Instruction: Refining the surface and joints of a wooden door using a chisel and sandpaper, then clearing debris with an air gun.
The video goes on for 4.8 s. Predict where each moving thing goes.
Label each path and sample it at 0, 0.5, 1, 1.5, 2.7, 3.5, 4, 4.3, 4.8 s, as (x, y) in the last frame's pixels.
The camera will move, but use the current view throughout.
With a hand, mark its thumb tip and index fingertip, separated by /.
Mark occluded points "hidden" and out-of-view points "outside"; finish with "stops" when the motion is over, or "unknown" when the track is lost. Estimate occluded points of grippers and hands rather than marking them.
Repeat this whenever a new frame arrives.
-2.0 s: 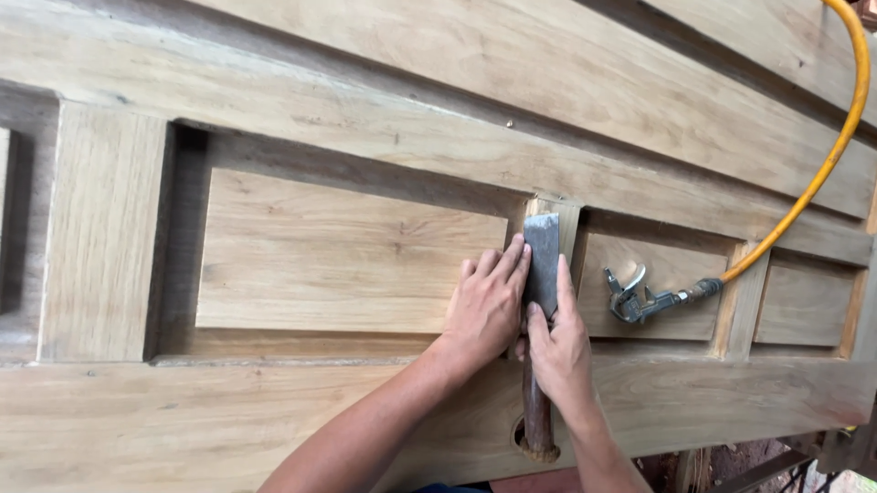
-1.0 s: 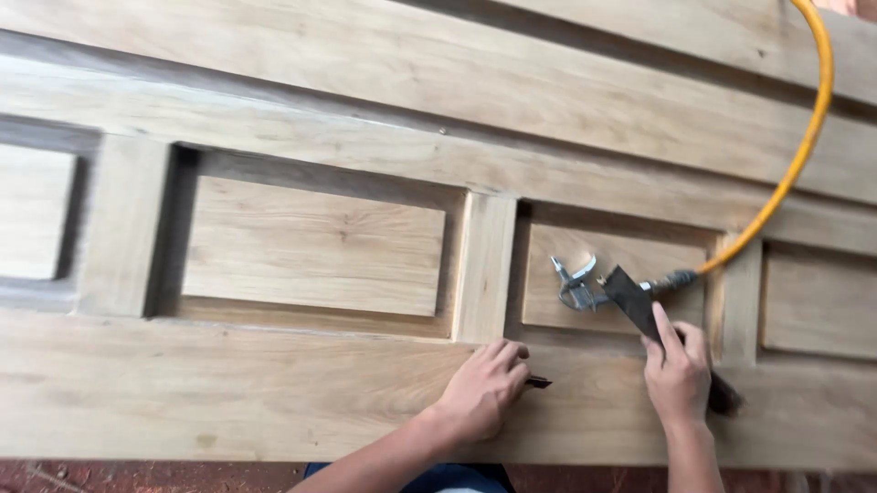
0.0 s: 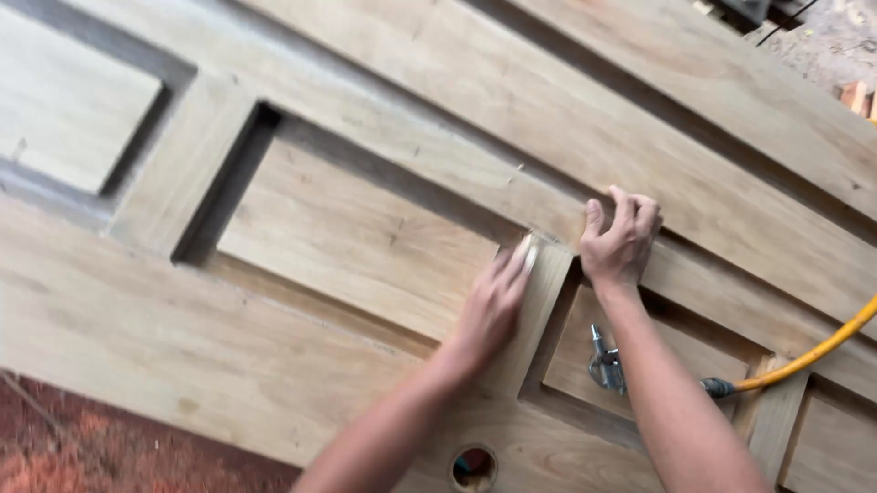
small folded piece of sandpaper: (529, 251) (529, 247) (523, 271) (522, 278) (493, 328) (420, 326) (456, 444) (440, 380) (478, 310)
left hand: (515, 287)/(532, 256) (511, 284)/(533, 255) (515, 302)/(523, 278) (518, 307)/(527, 286) (479, 356)/(497, 335) (409, 341)/(412, 337) (445, 454)/(445, 448) (437, 383)/(437, 371) (417, 245)/(416, 238)
right hand: (591, 204)/(612, 190) (587, 203)/(608, 192) (591, 205)/(607, 202) (587, 204)/(604, 206) (585, 199)/(598, 205) (591, 202)/(600, 201) (452, 449)/(437, 433) (452, 408)/(460, 372) (468, 336)/(481, 311)

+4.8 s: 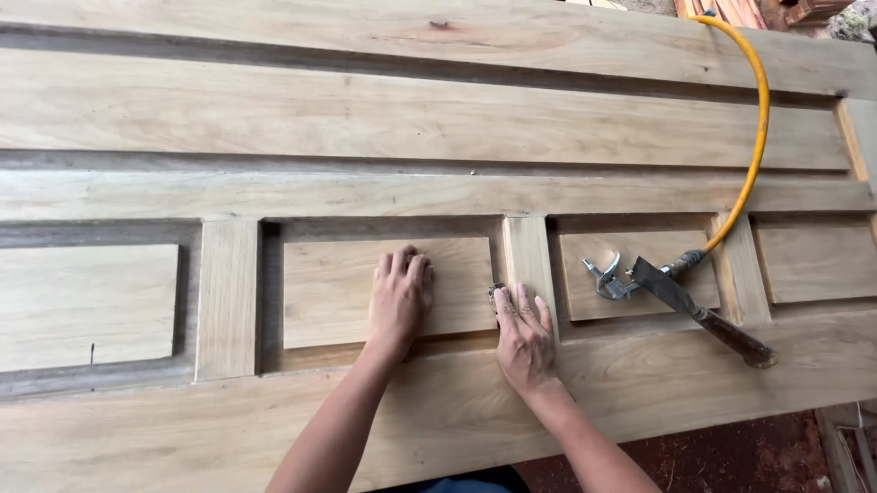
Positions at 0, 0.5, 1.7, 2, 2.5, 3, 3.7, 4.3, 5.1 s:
wide chisel with dark wooden handle: (697, 312) (697, 312) (697, 312) (697, 312) (697, 312) (697, 312) (697, 312) (697, 312) (747, 285)
small folded piece of sandpaper: (496, 292) (493, 231) (493, 253) (490, 264) (490, 238) (490, 252) (493, 216) (506, 298) (495, 239)
left hand: (428, 269)/(425, 264) (425, 268)/(424, 267) (428, 260)/(426, 259) (429, 256)/(426, 255) (428, 261)/(424, 261) (426, 258)/(423, 260) (428, 266)/(427, 251) (504, 318)/(508, 290) (485, 289)/(495, 240)
right hand: (498, 315)/(498, 292) (496, 246)/(486, 225) (501, 265)/(497, 247) (495, 283)/(504, 254) (497, 250)/(502, 222) (494, 261)/(503, 235) (506, 225)/(509, 215) (684, 321)/(707, 298) unknown

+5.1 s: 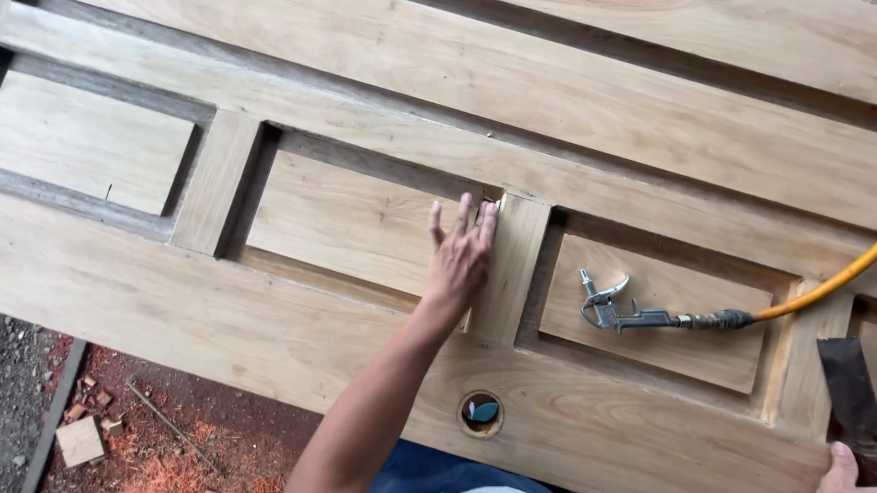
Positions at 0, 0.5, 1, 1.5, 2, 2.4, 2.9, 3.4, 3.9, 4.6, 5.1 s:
wide chisel with dark wooden handle: (765, 374) (829, 368) stops
small folded piece of sandpaper: (491, 210) (496, 211) (480, 249) (480, 242) (492, 207) (478, 232) (475, 256) (488, 211) (479, 240) (415, 246) (470, 284)
metal air gun with yellow hose: (628, 316) (628, 316) (628, 316) (628, 316) (628, 316) (628, 316) (628, 316) (628, 316) (628, 316) (586, 337) (533, 334)
left hand: (461, 259)/(488, 211) (463, 257)/(486, 214) (463, 270)/(482, 235) (465, 258)/(484, 222) (471, 249)/(488, 208) (461, 260)/(476, 224) (453, 270)/(480, 236) (463, 253)/(483, 215) (451, 274)/(479, 235) (396, 274)/(416, 241) (447, 320)/(468, 286)

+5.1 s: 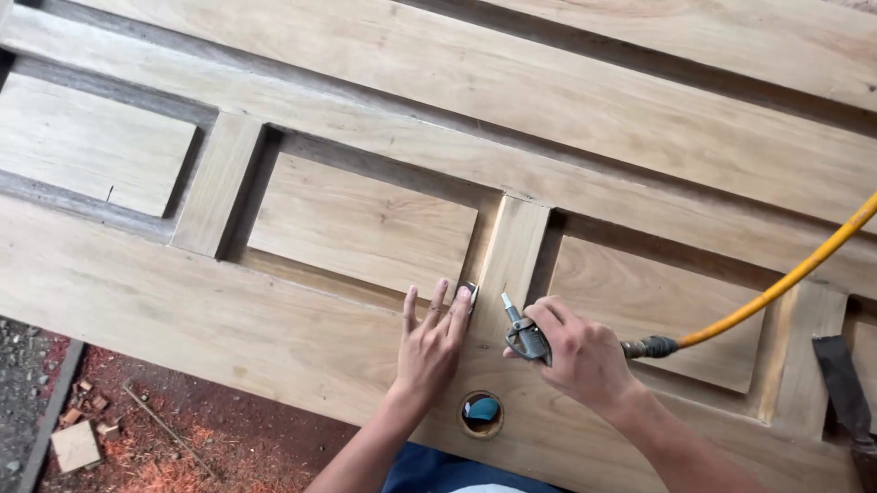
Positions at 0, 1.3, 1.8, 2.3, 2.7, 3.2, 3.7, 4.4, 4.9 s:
small folded piece of sandpaper: (469, 292) (472, 295) (433, 334) (468, 282) (469, 295) (446, 363) (460, 292) (468, 263) (468, 267)
metal air gun with yellow hose: (533, 341) (590, 378) (584, 372) (540, 370) (587, 352) (608, 347) stops
left hand: (446, 328)/(467, 293) (457, 304)/(477, 270) (412, 369)/(430, 339) (445, 325)/(462, 289) (461, 311)/(468, 299) (446, 368)/(448, 366) (413, 227)/(418, 222) (419, 212)/(420, 211) (419, 213)/(420, 211)
right hand: (506, 355)/(533, 322) (571, 372)/(595, 331) (571, 366)/(579, 335) (528, 360)/(531, 345) (568, 348)/(589, 311) (458, 388)/(453, 361) (453, 309)/(458, 293) (466, 288)/(479, 267) (464, 288)/(470, 280)

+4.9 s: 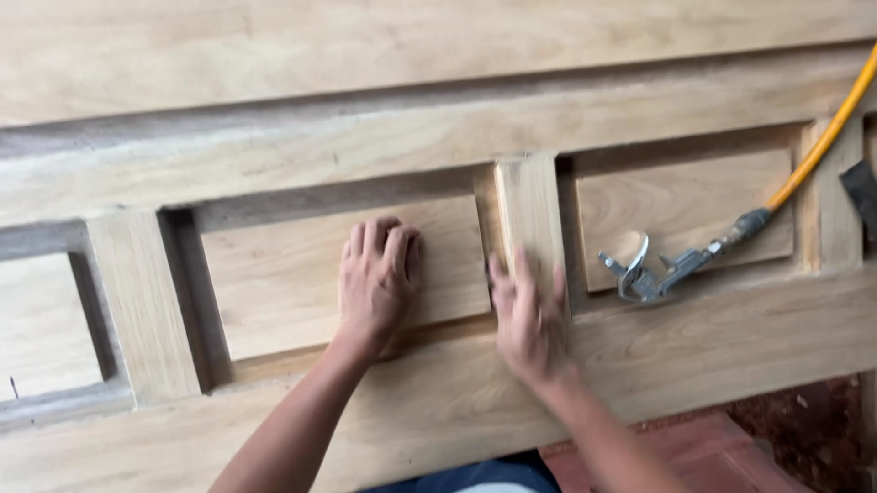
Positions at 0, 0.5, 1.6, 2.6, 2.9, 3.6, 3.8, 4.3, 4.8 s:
small folded piece of sandpaper: (491, 271) (492, 292) (489, 286) (472, 191) (472, 189) (483, 232) (465, 184) (482, 283) (476, 198)
right hand: (498, 298)/(500, 285) (498, 304)/(506, 288) (498, 302)/(501, 288) (488, 221)/(503, 181) (481, 221)/(488, 188) (483, 246)/(483, 229) (477, 218)/(474, 194) (483, 289)/(482, 284) (478, 232)/(478, 225)

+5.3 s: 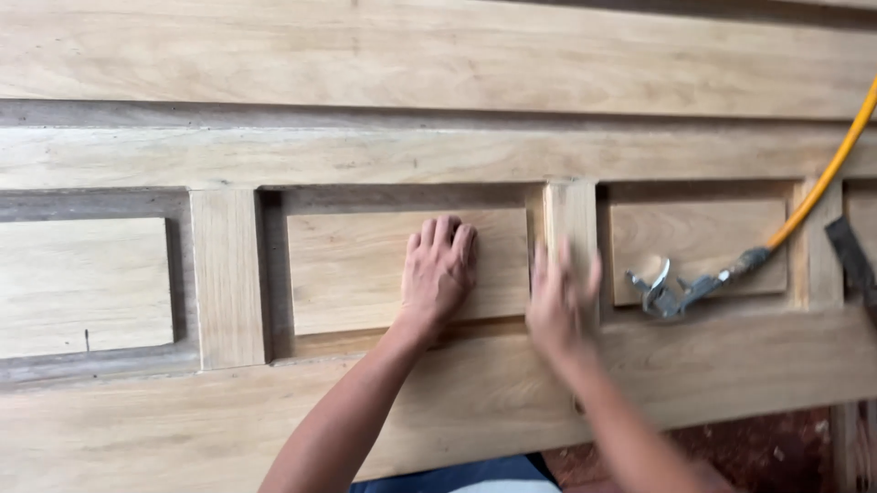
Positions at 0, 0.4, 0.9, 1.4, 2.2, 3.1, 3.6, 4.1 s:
wide chisel with dark wooden handle: (865, 285) (865, 285) (865, 285) outside (509, 335) (565, 407) (834, 311) hidden
small folded piece of sandpaper: (535, 195) (539, 183) (538, 387) (515, 394) (446, 429) (450, 430) (445, 326) hidden
left hand: (469, 240)/(466, 240) (474, 245)/(472, 237) (535, 382)/(541, 380) (501, 394)/(506, 387) (431, 427)/(445, 425) (435, 437)/(441, 432) (430, 336)/(438, 329) (418, 385)/(425, 366)
right hand: (534, 267)/(539, 250) (553, 209)/(553, 199) (606, 370)/(614, 357) (856, 299)/(857, 294) (535, 300)/(567, 264) (588, 349)/(597, 323) (787, 309)/(815, 299) (715, 301)/(748, 254)

